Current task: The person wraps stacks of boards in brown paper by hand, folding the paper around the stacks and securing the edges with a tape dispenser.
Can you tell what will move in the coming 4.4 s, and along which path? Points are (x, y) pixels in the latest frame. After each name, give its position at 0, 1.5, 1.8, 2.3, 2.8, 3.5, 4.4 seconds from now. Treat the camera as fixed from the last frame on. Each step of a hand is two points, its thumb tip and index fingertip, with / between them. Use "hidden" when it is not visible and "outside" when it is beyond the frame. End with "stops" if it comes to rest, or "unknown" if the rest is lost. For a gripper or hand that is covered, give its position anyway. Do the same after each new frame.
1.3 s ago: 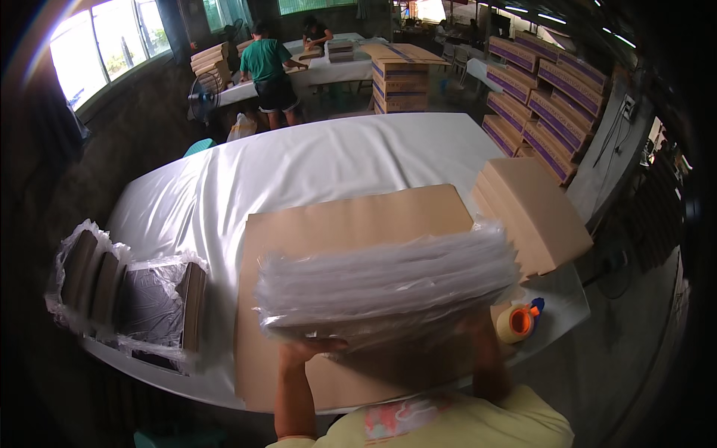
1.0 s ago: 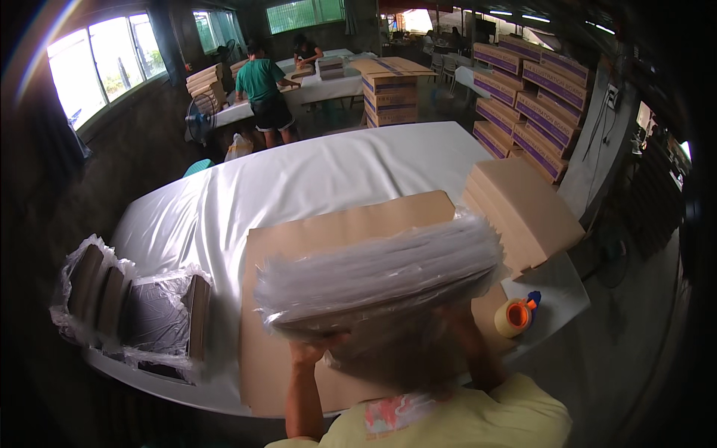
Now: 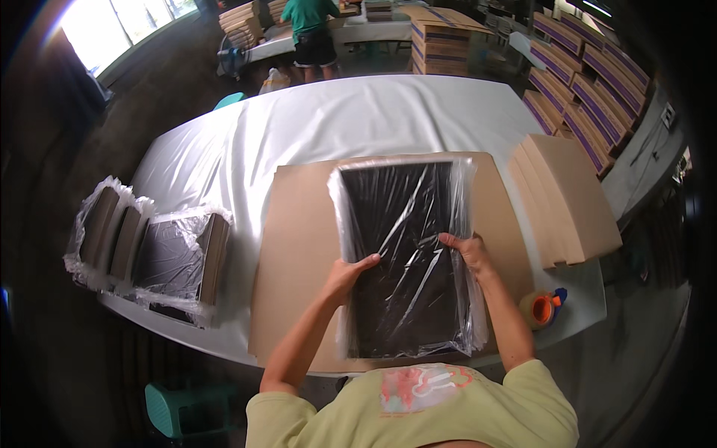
plastic-wrapped stack of dark boards: (406, 258) (391, 250) (395, 246) (395, 251) (395, 249) (396, 246) (430, 257)
brown wrapping paper sheet: (308, 263) (308, 263) (308, 263) (318, 271) (317, 268) (318, 259) (380, 253)
left hand: (378, 259)/(367, 266) (363, 243)/(349, 261) (368, 238)/(355, 256) (283, 289)/(259, 288) (259, 282)/(255, 281) (247, 257)/(245, 255) (423, 270)/(422, 235)
right hand: (441, 241)/(455, 227) (417, 228)/(423, 235) (424, 223)/(430, 229) (423, 225)/(431, 230) (423, 222)/(430, 229) (423, 222)/(429, 229) (427, 226)/(431, 234)

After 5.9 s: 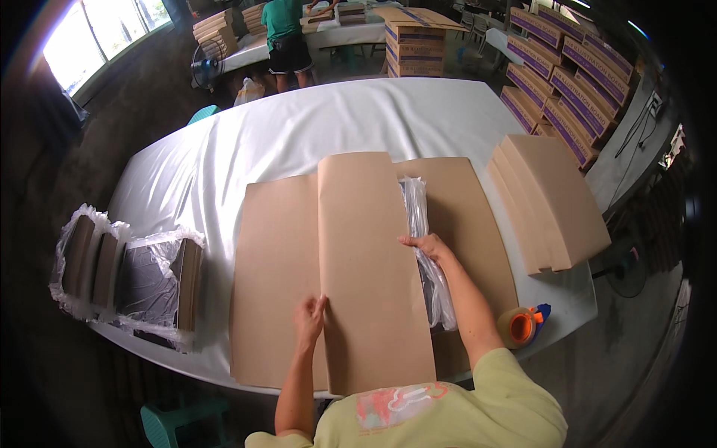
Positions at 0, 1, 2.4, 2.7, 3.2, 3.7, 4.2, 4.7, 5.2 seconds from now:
orange and blue tape dispenser: (522, 326) (522, 326) (527, 319) (560, 305) stops
left hand: (323, 293)/(310, 289) (329, 332)/(325, 331) (366, 288)/(350, 264) (363, 288)/(348, 265) (367, 288)/(350, 264) (385, 290)/(370, 264) (385, 297)/(383, 269) (388, 284)/(380, 290) (383, 290)/(368, 302)
right hand: (400, 241)/(409, 247) (406, 240)/(412, 248) (535, 322)/(549, 323) (532, 300)/(545, 295) (508, 300)/(519, 292) (520, 301)/(527, 300) (382, 331)/(388, 334) (378, 335)/(387, 337) (443, 286)/(451, 305)

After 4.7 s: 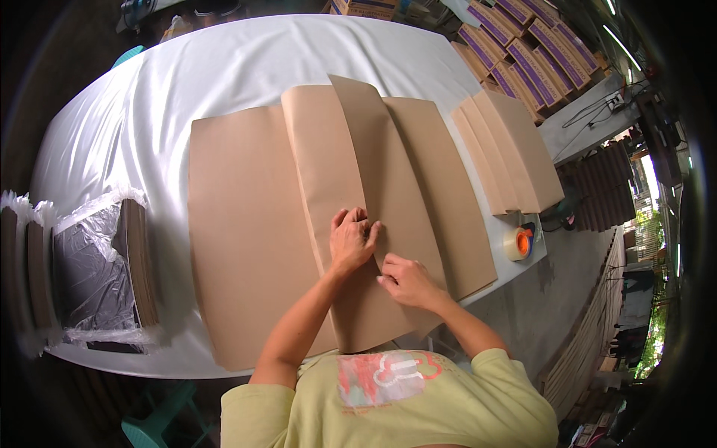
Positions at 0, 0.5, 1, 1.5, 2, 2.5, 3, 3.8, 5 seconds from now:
brown wrapping paper sheet: (370, 207) (366, 202) (354, 194) (361, 202) (360, 201) (365, 206) (378, 209) (370, 204) (358, 170)
orange and blue tape dispenser: (520, 243) (520, 243) (520, 243) (520, 243) (520, 243) (520, 243) (520, 243) (525, 248) (372, 123)
left hand: (378, 224)/(366, 231) (375, 231)/(359, 246) (377, 225)/(362, 243) (375, 222)/(364, 237) (370, 229)/(360, 236) (362, 224)/(359, 201) (351, 224)/(349, 198) (358, 229)/(354, 199) (357, 207)/(347, 179)
right hand: (379, 280)/(386, 281) (425, 223)/(432, 241) (378, 124)/(385, 133) (397, 182)/(413, 182) (390, 191)/(401, 192) (413, 246)/(427, 228) (520, 261)/(540, 257) (525, 251)/(526, 242) (343, 140)/(386, 131)

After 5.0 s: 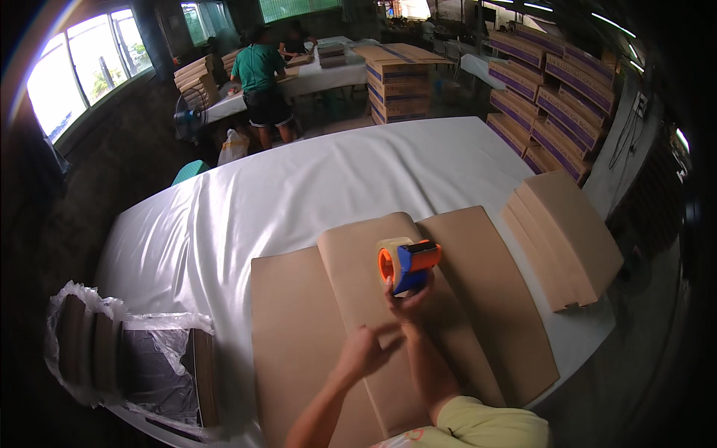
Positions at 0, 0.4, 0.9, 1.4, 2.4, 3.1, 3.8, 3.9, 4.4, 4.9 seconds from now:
brown wrapping paper sheet: (392, 314) (392, 314) (392, 314) (384, 319) (385, 315) (382, 326) (379, 336) (377, 335) (381, 347) (410, 357)
orange and blue tape dispenser: (406, 264) (366, 278) (371, 252) (388, 340) (395, 347) (423, 422) (433, 371) (430, 371) (505, 435) (552, 341)
left hand: (398, 348)/(389, 320) (374, 282)/(374, 265) (352, 169)/(352, 159) (373, 279)/(368, 253) (393, 302)/(383, 275) unknown
right hand: (383, 282)/(422, 267) (354, 301)/(367, 281) (363, 283)/(378, 253) (378, 331)/(385, 319) (382, 342)/(388, 320) (424, 425)/(435, 394) (421, 363)/(424, 362) (418, 364)/(422, 364) (505, 414)/(494, 425) (568, 344)/(562, 335)

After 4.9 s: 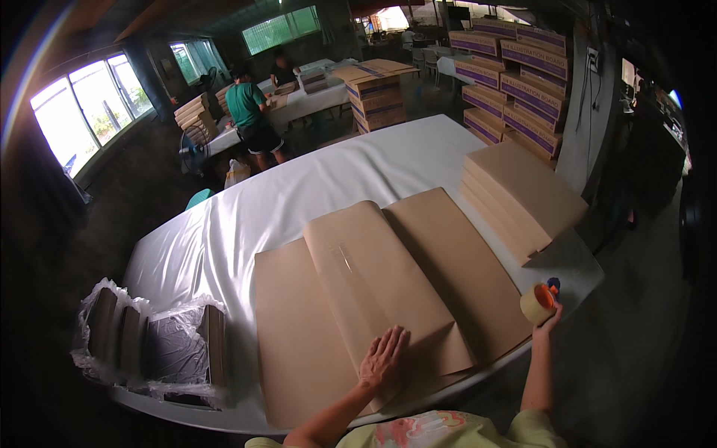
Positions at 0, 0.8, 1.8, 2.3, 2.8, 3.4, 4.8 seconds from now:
brown wrapping paper sheet: (375, 297) (386, 306) (385, 297) (385, 292) (384, 295) (386, 311) (390, 303)
orange and blue tape dispenser: (541, 301) (552, 284) stops
left hand: (400, 357)/(407, 331) (362, 396)/(385, 342) (376, 369)/(392, 348) (370, 368)/(348, 343) (371, 375)/(347, 365) (419, 390)/(406, 377) (369, 352)/(378, 361)
right hand: (560, 303)/(553, 295) (416, 416)/(422, 407) (436, 378)/(438, 368) (477, 321)/(474, 293) (455, 341)/(457, 310) (453, 388)/(445, 367) (450, 334)/(455, 341)

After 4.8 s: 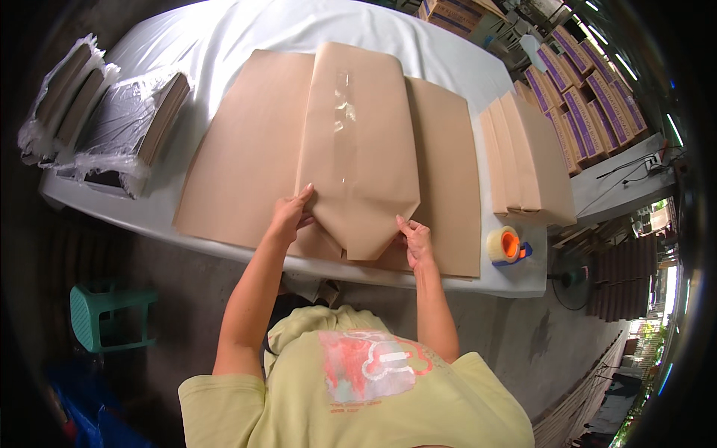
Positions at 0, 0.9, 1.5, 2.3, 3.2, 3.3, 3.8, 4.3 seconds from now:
left hand: (311, 185)/(313, 202) (350, 146)/(354, 118) (328, 217)/(348, 170) unknown
right hand: (397, 217)/(396, 227) (378, 165)/(391, 139) (367, 216)/(355, 173) (368, 207)/(361, 179) (400, 212)/(391, 185) (401, 212)/(391, 187) (388, 235)/(374, 211) (365, 211)/(355, 206)

